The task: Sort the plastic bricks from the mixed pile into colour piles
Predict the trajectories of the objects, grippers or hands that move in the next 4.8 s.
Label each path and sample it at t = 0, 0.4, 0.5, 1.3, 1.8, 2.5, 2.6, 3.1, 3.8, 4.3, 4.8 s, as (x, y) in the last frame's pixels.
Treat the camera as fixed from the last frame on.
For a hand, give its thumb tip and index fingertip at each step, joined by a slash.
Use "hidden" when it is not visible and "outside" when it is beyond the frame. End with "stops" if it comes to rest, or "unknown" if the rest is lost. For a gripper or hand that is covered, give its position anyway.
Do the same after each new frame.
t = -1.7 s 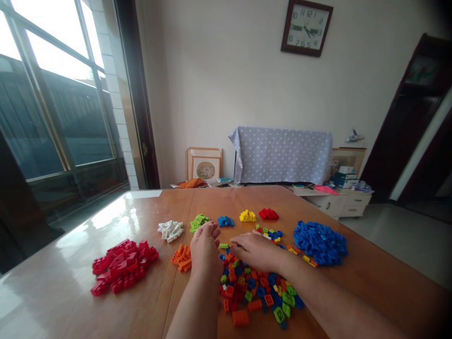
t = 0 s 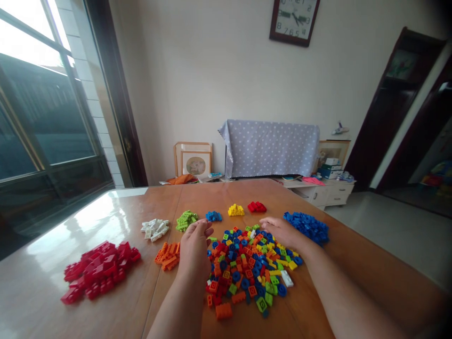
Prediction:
small white brick: (251, 232) (251, 232) (251, 232) (253, 236) (245, 238) (248, 235) (245, 230) (170, 220) hidden hidden hidden
left hand: (208, 220)/(207, 221) (210, 221)/(209, 222) (215, 223)/(214, 225) (230, 228)/(228, 235) (244, 243)/(241, 233) (243, 238)/(242, 237) (241, 232)/(239, 232) (171, 220)/(167, 225) (163, 226)/(167, 221) (269, 278)/(275, 278) (306, 303)/(295, 278)
right hand: (264, 225)/(258, 224) (263, 229)/(258, 226) (260, 233)/(255, 230) (256, 235)/(260, 236) (250, 235)/(250, 237) (250, 232)/(248, 234) (251, 234)/(249, 237) (254, 230)/(253, 235) (256, 227)/(256, 233) (261, 223)/(258, 228) (258, 226)/(257, 230)

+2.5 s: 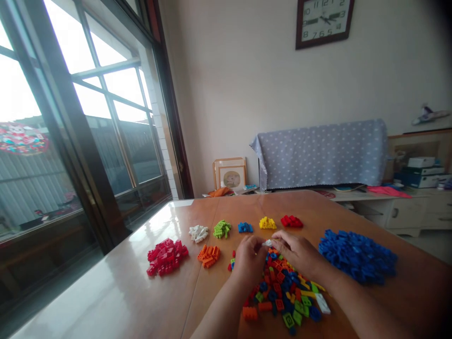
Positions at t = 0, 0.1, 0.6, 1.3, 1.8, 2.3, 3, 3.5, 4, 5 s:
small white brick: (268, 243) (265, 238) (208, 225) hidden hidden hidden hidden hidden hidden hidden
left hand: (268, 247)/(268, 247) (265, 242)/(264, 241) (209, 225)/(207, 229) (204, 229)/(206, 226) (295, 291)/(302, 293) (342, 332)/(331, 301) (337, 323)/(322, 307) (321, 301)/(324, 284) (215, 223)/(213, 223) (203, 228)/(203, 229)
right hand: (275, 243)/(274, 245) (276, 244)/(276, 248) (280, 241)/(280, 247) (283, 239)/(284, 246) (287, 236)/(285, 240) (285, 238)/(286, 243) (285, 241)/(285, 247) stops

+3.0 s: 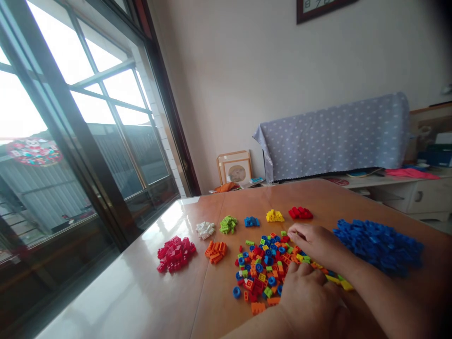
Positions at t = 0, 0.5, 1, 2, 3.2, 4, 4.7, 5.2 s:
left hand: (351, 318)/(334, 302) (333, 296)/(336, 279) (219, 220)/(217, 219) (207, 225)/(208, 225) (200, 242)/(203, 243) (204, 242)/(206, 243) (206, 241)/(204, 243) (204, 238)/(204, 237)

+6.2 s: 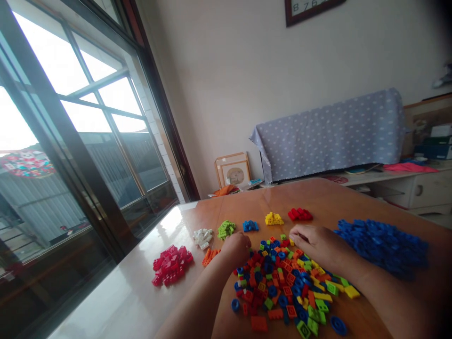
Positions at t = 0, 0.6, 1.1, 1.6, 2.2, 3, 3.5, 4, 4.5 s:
left hand: (246, 251)/(250, 250) (229, 234)/(231, 230) (228, 230)/(228, 229) (228, 229)/(230, 228) (235, 226)/(235, 226) (253, 239)/(251, 241) (256, 241)/(256, 239) (278, 277)/(273, 254) (267, 265)/(273, 254)
right hand: (294, 237)/(296, 244) (295, 235)/(297, 243) (298, 233)/(298, 240) (298, 232)/(298, 239) (301, 230)/(303, 238) (325, 225)/(316, 226) (305, 255)/(302, 254) (300, 266)/(295, 262) (304, 255)/(298, 256)

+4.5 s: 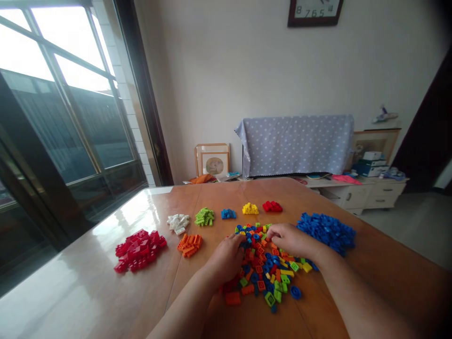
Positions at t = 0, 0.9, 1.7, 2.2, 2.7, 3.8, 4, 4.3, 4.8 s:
left hand: (244, 249)/(250, 240) (253, 259)/(257, 251) (246, 254)/(250, 255) (247, 258)/(253, 256) (244, 254)/(247, 253) (243, 252)/(249, 251) (240, 250)/(247, 247) stops
right hand: (275, 241)/(269, 242) (268, 257)/(264, 258) (263, 262)/(261, 262) (263, 258)/(262, 260) (260, 259)/(261, 261) (259, 255)/(261, 258) (262, 254)/(263, 257) (259, 264)/(263, 259) (257, 262)/(262, 260)

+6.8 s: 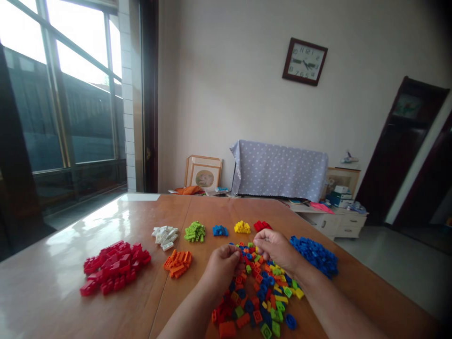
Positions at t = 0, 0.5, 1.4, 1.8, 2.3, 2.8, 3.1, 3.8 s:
left hand: (246, 252)/(242, 256) (245, 253)/(241, 253) (244, 254)/(240, 251) (243, 255)/(239, 251) stops

